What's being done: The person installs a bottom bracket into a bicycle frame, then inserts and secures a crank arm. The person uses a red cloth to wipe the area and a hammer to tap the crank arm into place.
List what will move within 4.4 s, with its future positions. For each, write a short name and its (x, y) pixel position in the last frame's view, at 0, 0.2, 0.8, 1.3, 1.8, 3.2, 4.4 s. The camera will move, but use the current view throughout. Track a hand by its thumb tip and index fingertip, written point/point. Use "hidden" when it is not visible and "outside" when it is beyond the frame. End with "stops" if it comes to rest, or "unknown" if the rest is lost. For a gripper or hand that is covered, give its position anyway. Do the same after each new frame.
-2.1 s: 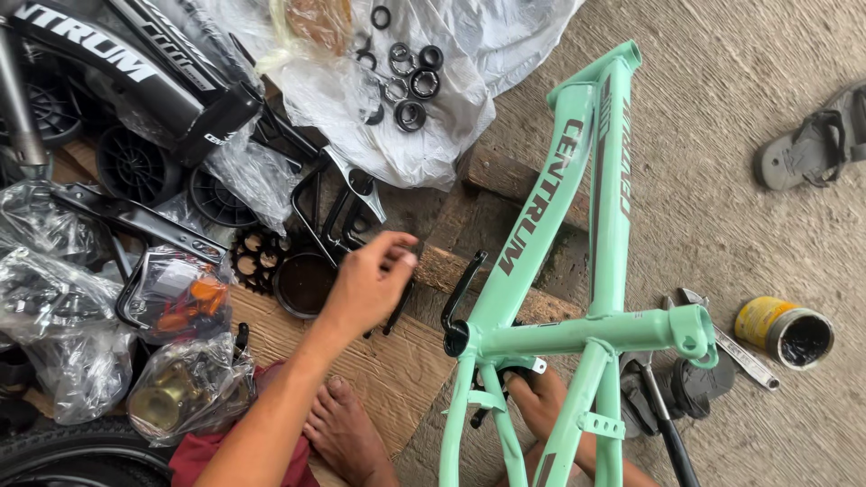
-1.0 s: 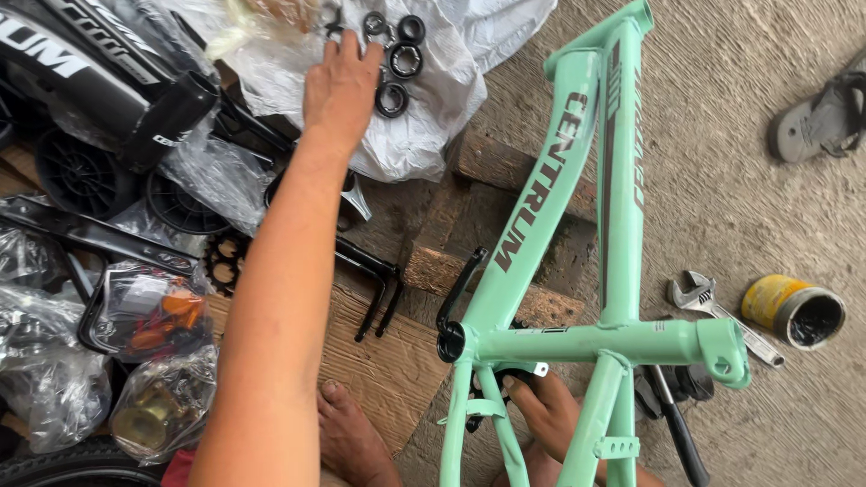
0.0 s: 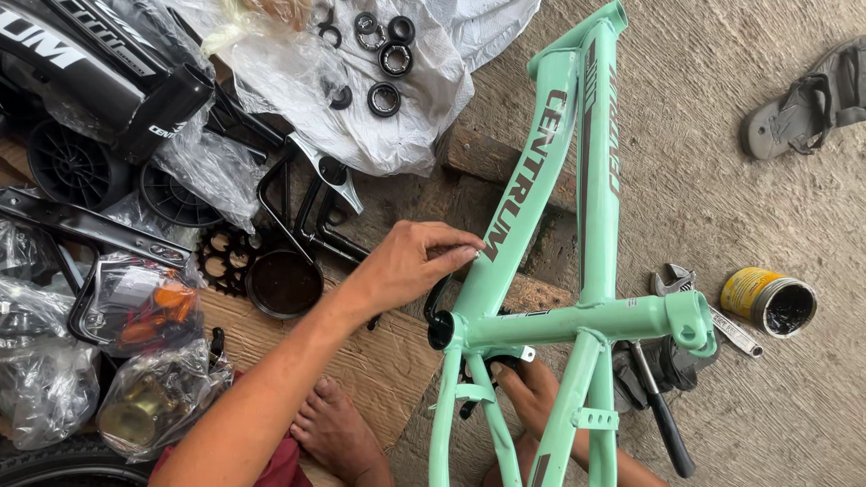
mint green bicycle frame: (568, 322) (576, 321) (591, 319) (602, 316) (606, 312) (589, 308) (583, 326)
black crank with chainring: (434, 298) (461, 252) (466, 276) (475, 282) (482, 279) (473, 278) (468, 285)
silver ball bearing ring: (449, 253) (447, 272) (441, 330) (450, 334) (453, 331) hidden hidden
left hand: (469, 255)/(477, 243) (459, 283)/(463, 269) (446, 349)/(432, 310) (467, 355)/(436, 297) (447, 348)/(425, 305) (382, 242)/(364, 198) (359, 78)/(350, 29)
right hand: (499, 369)/(491, 364) (500, 368)/(491, 369) (513, 367)/(509, 367) (523, 365)/(515, 367) (528, 366)/(516, 359) (518, 360)/(510, 355) (501, 370)/(499, 349)

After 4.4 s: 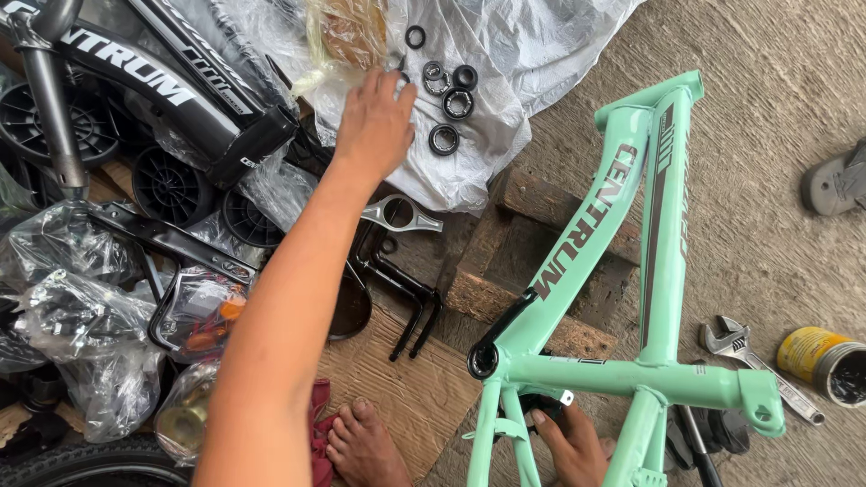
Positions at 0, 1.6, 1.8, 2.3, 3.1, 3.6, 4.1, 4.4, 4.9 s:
mint green bicycle frame: (622, 377) (632, 396) (630, 396) (627, 388) (630, 390) (630, 392) (630, 394) stops
black crank with chainring: (505, 322) (504, 333) (505, 332) (505, 329) (508, 328) (500, 331) (490, 344) (481, 362) (491, 349)
black threaded ring: (415, 37) hidden (519, 241) (483, 212) (423, 169) (523, 291) (515, 292) (516, 303) (510, 302)
right hand: (533, 413)/(531, 390) (536, 431)/(532, 422) (537, 431)/(532, 419) (536, 427)/(531, 413) (536, 427)/(532, 414) (534, 426)/(529, 410) (534, 428)/(529, 414) (537, 429)/(532, 415) (552, 425)/(545, 410)

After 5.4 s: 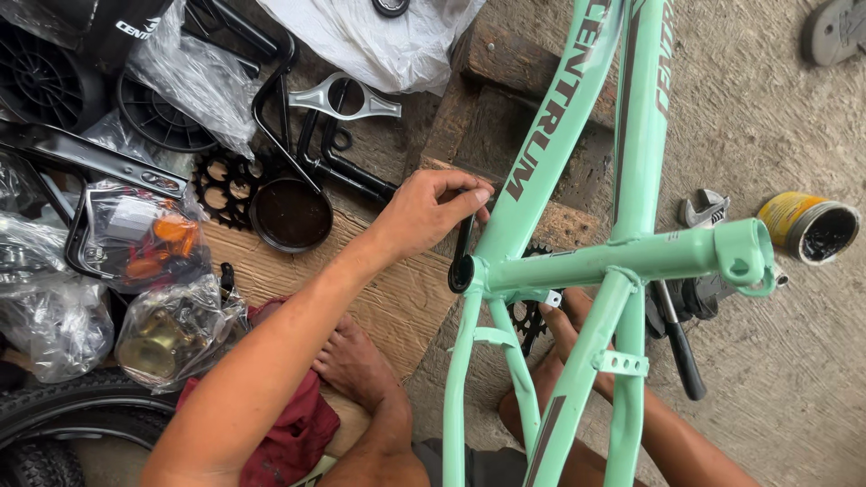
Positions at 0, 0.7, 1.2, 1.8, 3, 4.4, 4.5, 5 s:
black crank with chainring: (463, 239) (459, 235) (462, 235) (462, 234) (463, 226) (461, 224) (461, 223) (465, 215)
left hand: (485, 195)/(489, 197) (472, 192)/(483, 199) (470, 189)/(487, 194) (473, 188)/(487, 188) (489, 226)/(476, 182) (480, 230)/(481, 185) (477, 226)/(482, 185) (483, 206)/(484, 182)
right hand: (546, 305)/(544, 286) (547, 302)/(548, 289) (549, 300)/(547, 283) (559, 303)/(557, 289) (550, 300)/(540, 301) (548, 296)/(540, 303) (549, 297)/(542, 302) (547, 299)/(541, 297)

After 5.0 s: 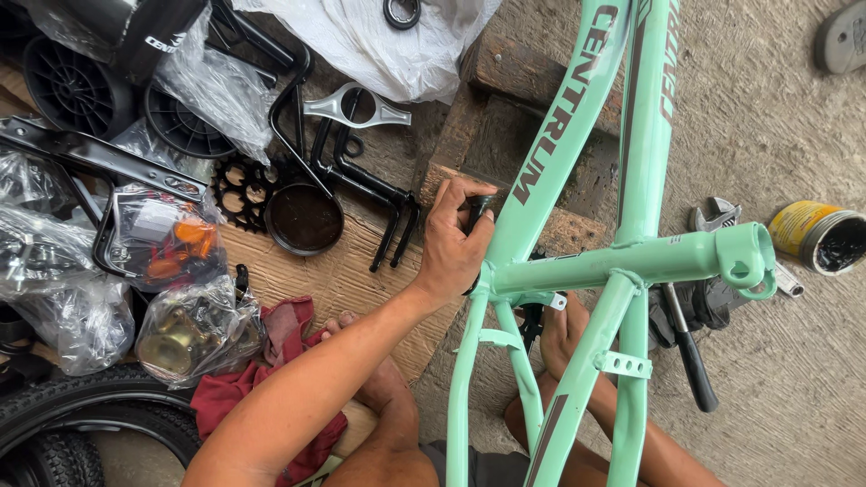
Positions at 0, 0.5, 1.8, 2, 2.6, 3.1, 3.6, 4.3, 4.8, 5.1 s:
mint green bicycle frame: (608, 265) (605, 266) (620, 265) (621, 264) (625, 264) (627, 265) (612, 265) (598, 256) (601, 257) (609, 259)
black crank with chainring: (475, 219) (470, 237) (474, 233) stops
black threaded ring: (480, 202) (478, 215) (469, 237) (475, 237) stops
left hand: (493, 210)/(494, 186) (489, 236)/(486, 198) (453, 260)/(448, 241) (452, 284)/(447, 257) (469, 291)/(468, 254) (469, 284)/(473, 250) (468, 278)/(474, 246) (472, 276)/(470, 249) (472, 277)/(470, 253) (452, 230)/(455, 213)
right hand: (556, 303)/(550, 301) (554, 302)/(547, 308) (554, 298)/(547, 310) (554, 298)/(546, 306) (553, 299)/(545, 301) (553, 302)/(547, 305) (551, 300)/(542, 297) (546, 297)/(545, 280) (548, 300)/(545, 285) (553, 294)/(543, 287)

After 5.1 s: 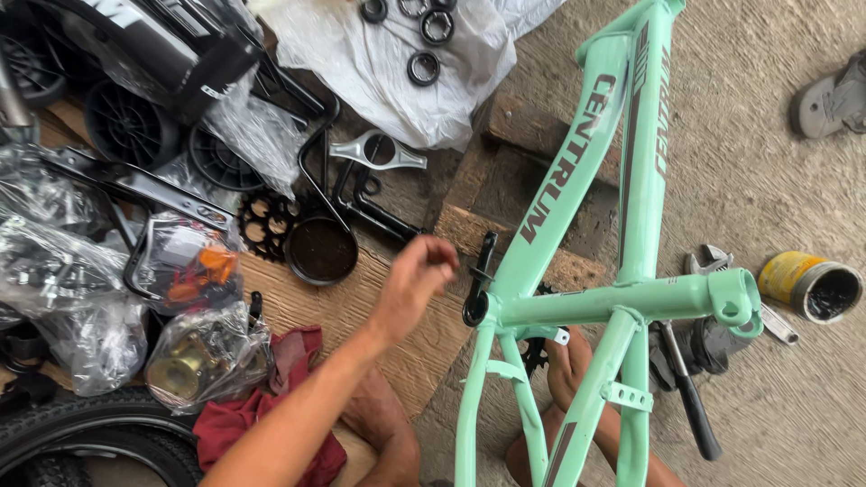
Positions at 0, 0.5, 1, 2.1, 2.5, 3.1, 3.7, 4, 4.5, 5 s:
mint green bicycle frame: (609, 303) (618, 306) (627, 307) (641, 306) (639, 308) (639, 308) (629, 313) (613, 313) (600, 315) (597, 317)
black crank with chainring: (482, 268) (490, 261) (494, 262) (494, 254) (494, 256) (492, 257) (479, 260) (468, 261) (460, 260) (458, 261)
black threaded ring: (480, 275) (481, 276) (483, 278) (479, 304) (478, 305) (476, 305) stops
left hand: (461, 269)/(463, 253) (489, 278)/(482, 269) (489, 275)/(479, 274) (475, 315)/(463, 304) (478, 319)/(458, 299) (483, 316)/(458, 295) (480, 320)/(453, 295) (472, 316)/(450, 280) (465, 318)/(445, 268) (474, 324)/(457, 262)
right hand: (555, 335)/(545, 328) (558, 341)/(547, 331) (562, 342)/(553, 343) (569, 335)/(549, 349) (567, 339)/(545, 339) (565, 337)/(546, 347) (559, 345)/(542, 348) (551, 351)/(537, 349) (541, 347)/(533, 335) (536, 353)/(530, 337)

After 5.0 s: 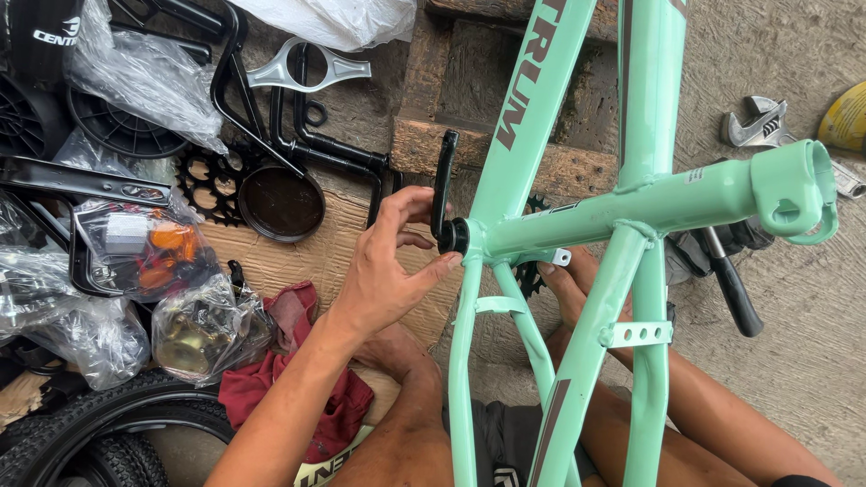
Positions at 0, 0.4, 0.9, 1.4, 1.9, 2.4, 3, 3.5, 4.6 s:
mint green bicycle frame: (612, 214) (612, 214) (615, 213) (617, 213) (617, 214) (619, 214) (623, 214) (622, 212) (557, 216)
black crank with chainring: (442, 180) (442, 181) (440, 181) (444, 181) (442, 181) (444, 180) (443, 181) (447, 178) (396, 183)
black threaded ring: (453, 237) (454, 237) (454, 239) (454, 237) (455, 239) (454, 236) (455, 239) (454, 235) (433, 231)
left hand: (461, 254)/(429, 186) (461, 257)/(427, 184) (451, 244)/(418, 189) (463, 248)/(429, 185) (457, 243)/(415, 187) (466, 247)/(430, 173) (459, 237)/(421, 179) (462, 247)/(429, 175) (436, 240)/(403, 167)
right hand: (545, 267)/(537, 249) (545, 264)/(538, 250) (544, 265)/(538, 252) (546, 266)/(538, 250) (545, 267)/(536, 252) (547, 267)/(540, 253) (551, 270)/(543, 254) (551, 266)/(541, 253) (499, 303)/(507, 250)

